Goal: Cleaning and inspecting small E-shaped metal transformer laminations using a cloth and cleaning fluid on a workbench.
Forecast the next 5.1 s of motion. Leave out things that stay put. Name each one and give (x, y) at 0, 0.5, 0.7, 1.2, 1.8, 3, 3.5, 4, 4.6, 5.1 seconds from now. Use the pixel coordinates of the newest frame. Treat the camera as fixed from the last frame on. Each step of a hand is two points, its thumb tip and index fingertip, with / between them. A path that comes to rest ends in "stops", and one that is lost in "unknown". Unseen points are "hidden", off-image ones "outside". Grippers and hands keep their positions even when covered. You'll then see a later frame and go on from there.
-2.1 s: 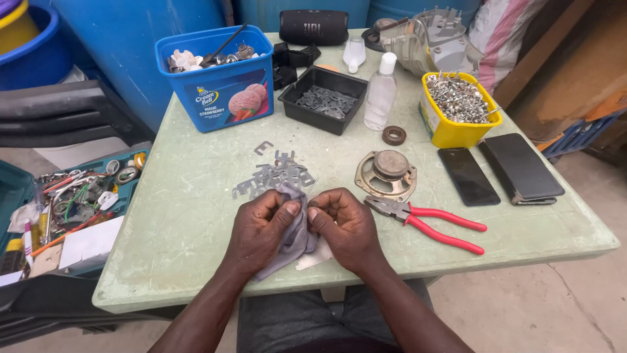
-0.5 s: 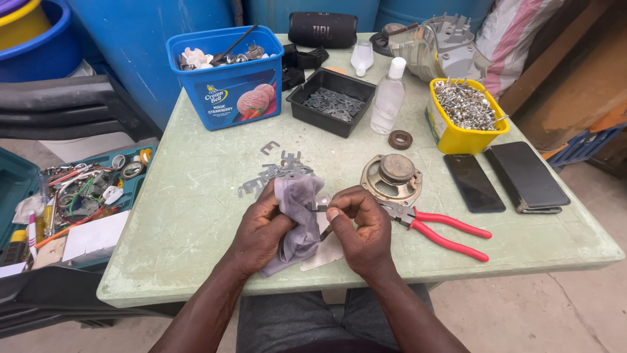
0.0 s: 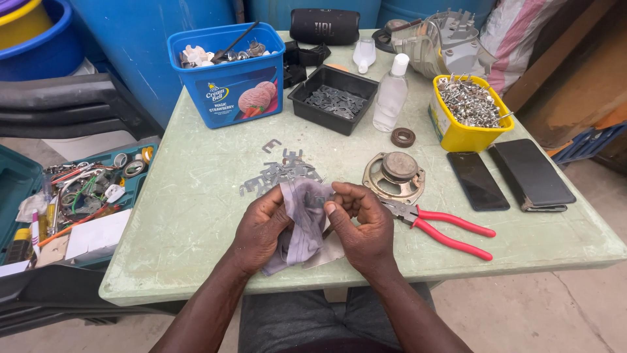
purple-grey cloth: (302, 222) (305, 227) (309, 228) (307, 228) (313, 229) (305, 228) (313, 226) (305, 226) (312, 237) (306, 231)
left hand: (298, 196)/(311, 192) (303, 197)/(309, 211) (307, 200)/(308, 216) (309, 202)/(308, 217) (316, 208)/(310, 213) (302, 195)/(304, 223) (310, 206)/(316, 211) (300, 199)/(309, 215) (318, 219)/(305, 229) (300, 200)/(295, 222)
right hand: (332, 203)/(336, 187) (321, 205)/(320, 203) (326, 203)/(320, 214) (328, 203)/(318, 217) (329, 201)/(324, 209) (321, 207)/(320, 211) (341, 197)/(335, 204) (318, 209)/(321, 217) (320, 204)/(322, 200) (318, 214)/(323, 217)

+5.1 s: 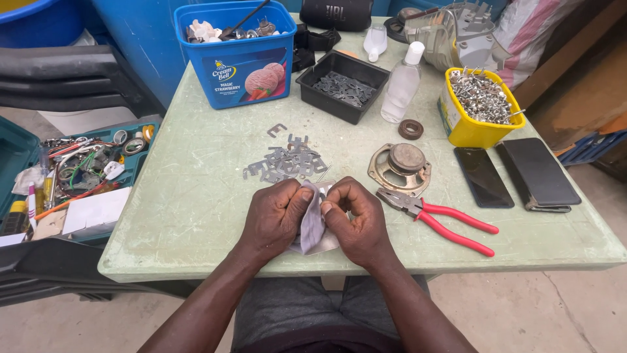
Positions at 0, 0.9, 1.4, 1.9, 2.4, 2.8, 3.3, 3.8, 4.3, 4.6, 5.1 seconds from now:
purple-grey cloth: (311, 220) (311, 219) (315, 221) (295, 208) (250, 177) (183, 158) (202, 169) (285, 191) (298, 199) (300, 200) (303, 203)
E-shaped metal lamination: (324, 192) (324, 189) (328, 189) (326, 186) (405, 158) stops
E-shaped metal lamination: hidden hidden hidden hidden hidden hidden (275, 152) (304, 178) (314, 186) stops
left hand: (306, 188)/(300, 210) (317, 198)/(312, 203) (322, 196)/(317, 205) (283, 169)/(309, 193) (218, 146)/(257, 148) (135, 130)/(170, 112) (161, 138)/(190, 130) (291, 175)/(299, 180) (293, 181)/(294, 179) (303, 188)/(310, 184) (301, 181)/(311, 190)
right hand: (324, 203)/(328, 206) (326, 195)/(327, 201) (331, 195)/(332, 202) (345, 189)/(341, 196) (412, 162)/(408, 166) (347, 147)/(346, 146) (280, 155)/(280, 146) (311, 181)/(307, 182) (326, 188)/(317, 189) (322, 182)/(316, 182) (321, 188)/(317, 192)

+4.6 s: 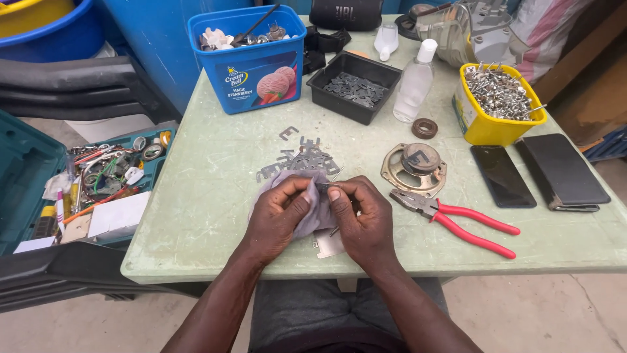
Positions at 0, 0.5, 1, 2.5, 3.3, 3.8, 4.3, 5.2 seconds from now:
left hand: (315, 192)/(321, 188) (313, 186)/(322, 194) (306, 186)/(311, 203) (301, 176)/(315, 206) (301, 181)/(314, 194) (311, 195)/(324, 194) (308, 187)/(310, 207) (292, 176)/(309, 185)
right hand: (333, 186)/(328, 187) (333, 192)/(329, 196) (321, 203)/(321, 212) (309, 214)/(314, 220) (325, 200)/(324, 209) (327, 199)/(326, 208) (326, 205)/(327, 212) (331, 198)/(328, 206)

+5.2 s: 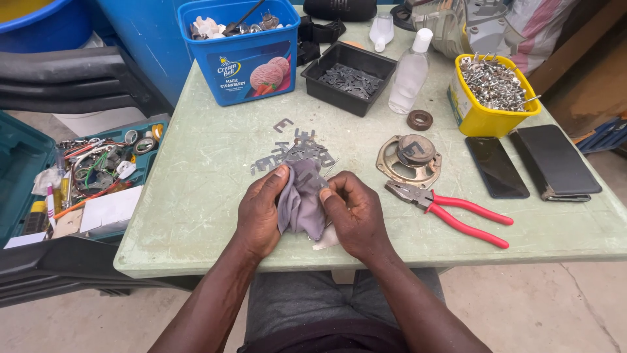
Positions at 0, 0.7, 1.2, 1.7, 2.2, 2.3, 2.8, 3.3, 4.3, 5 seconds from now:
purple-grey cloth: (301, 202) (312, 209) (311, 208) (283, 195) (274, 181) (272, 180) (240, 172) (222, 152) (257, 161) (280, 178)
E-shaped metal lamination: (311, 180) (320, 191) (325, 182) (331, 184) (419, 152) (426, 151) (412, 151) stops
E-shaped metal lamination: hidden hidden hidden hidden hidden hidden hidden hidden (294, 142) (296, 171)
left hand: (285, 168)/(303, 177) (314, 186)/(322, 188) (320, 191)/(320, 195) (322, 194)/(317, 205) (249, 157)/(261, 163) (238, 165)/(248, 162) (202, 162)/(208, 146) (202, 156)/(192, 123) (262, 133)/(268, 128) (287, 161)/(284, 170)
right hand: (325, 190)/(323, 198) (326, 194)/(323, 180) (335, 180)/(326, 180) (341, 182)/(334, 184) (432, 143)/(430, 149) (443, 138)/(440, 142) (377, 190)/(363, 192) (289, 260)/(285, 258) (301, 144)/(301, 139) (292, 180)/(299, 175)

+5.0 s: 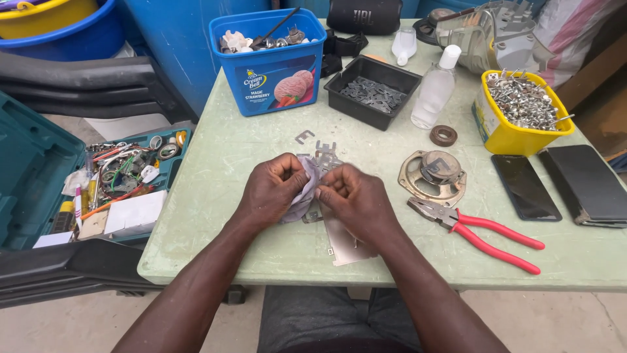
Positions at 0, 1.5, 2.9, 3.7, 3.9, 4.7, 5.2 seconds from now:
purple-grey cloth: (303, 189) (308, 200) (307, 199) (310, 202) (305, 197) (260, 160) (242, 157)
E-shaped metal lamination: (319, 182) (321, 170) (316, 180) (320, 173) (317, 183) (454, 159) (453, 162)
left hand: (311, 173)/(307, 181) (327, 184)/(322, 186) (318, 167)/(314, 182) (327, 181)/(315, 190) (313, 164)/(313, 189) (236, 136)/(254, 123) (213, 141)/(236, 124)
right hand: (316, 192)/(322, 187) (333, 177)/(327, 167) (321, 186)/(322, 181) (316, 193)/(321, 198) (311, 194)/(317, 199) (469, 160)/(462, 151) (443, 104)/(419, 71)

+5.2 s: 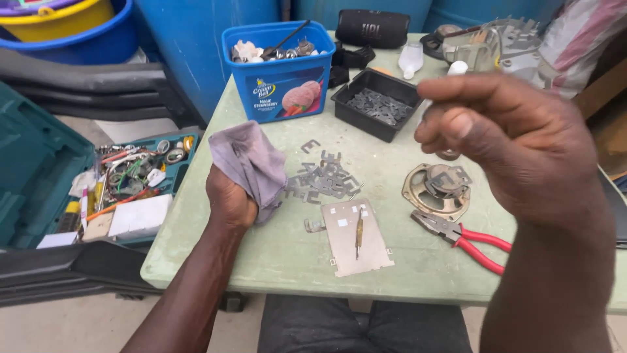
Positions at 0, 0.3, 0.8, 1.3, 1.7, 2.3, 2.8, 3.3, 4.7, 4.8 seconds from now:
purple-grey cloth: (251, 165) (255, 169) (267, 178) (321, 209) (328, 210) (330, 213) (328, 229) (329, 233) stops
E-shaped metal lamination: hidden hidden (318, 176) (343, 196) (348, 194) (348, 204) (348, 226) (349, 237) stops
small brass-handled scraper tool: (359, 231) (359, 231) (359, 231) (359, 231) (359, 231) (360, 239) (361, 244) (388, 243) (372, 249) (372, 248)
left hand: (223, 148)/(246, 132) (225, 145)/(246, 135) (243, 149)/(261, 157) (337, 198)/(343, 206) (347, 209)/(342, 207) (340, 199)/(338, 212) (334, 222)/(326, 229) (342, 225)/(338, 224) stops
right hand: (453, 122)/(430, 89) (327, 146)/(314, 142) (327, 173)/(322, 173) (353, 205)/(353, 190) (360, 208)/(356, 191) (353, 212)/(349, 206) (371, 239)/(358, 233) (382, 241)/(374, 233) (369, 243)/(363, 238) (368, 242)/(364, 239)

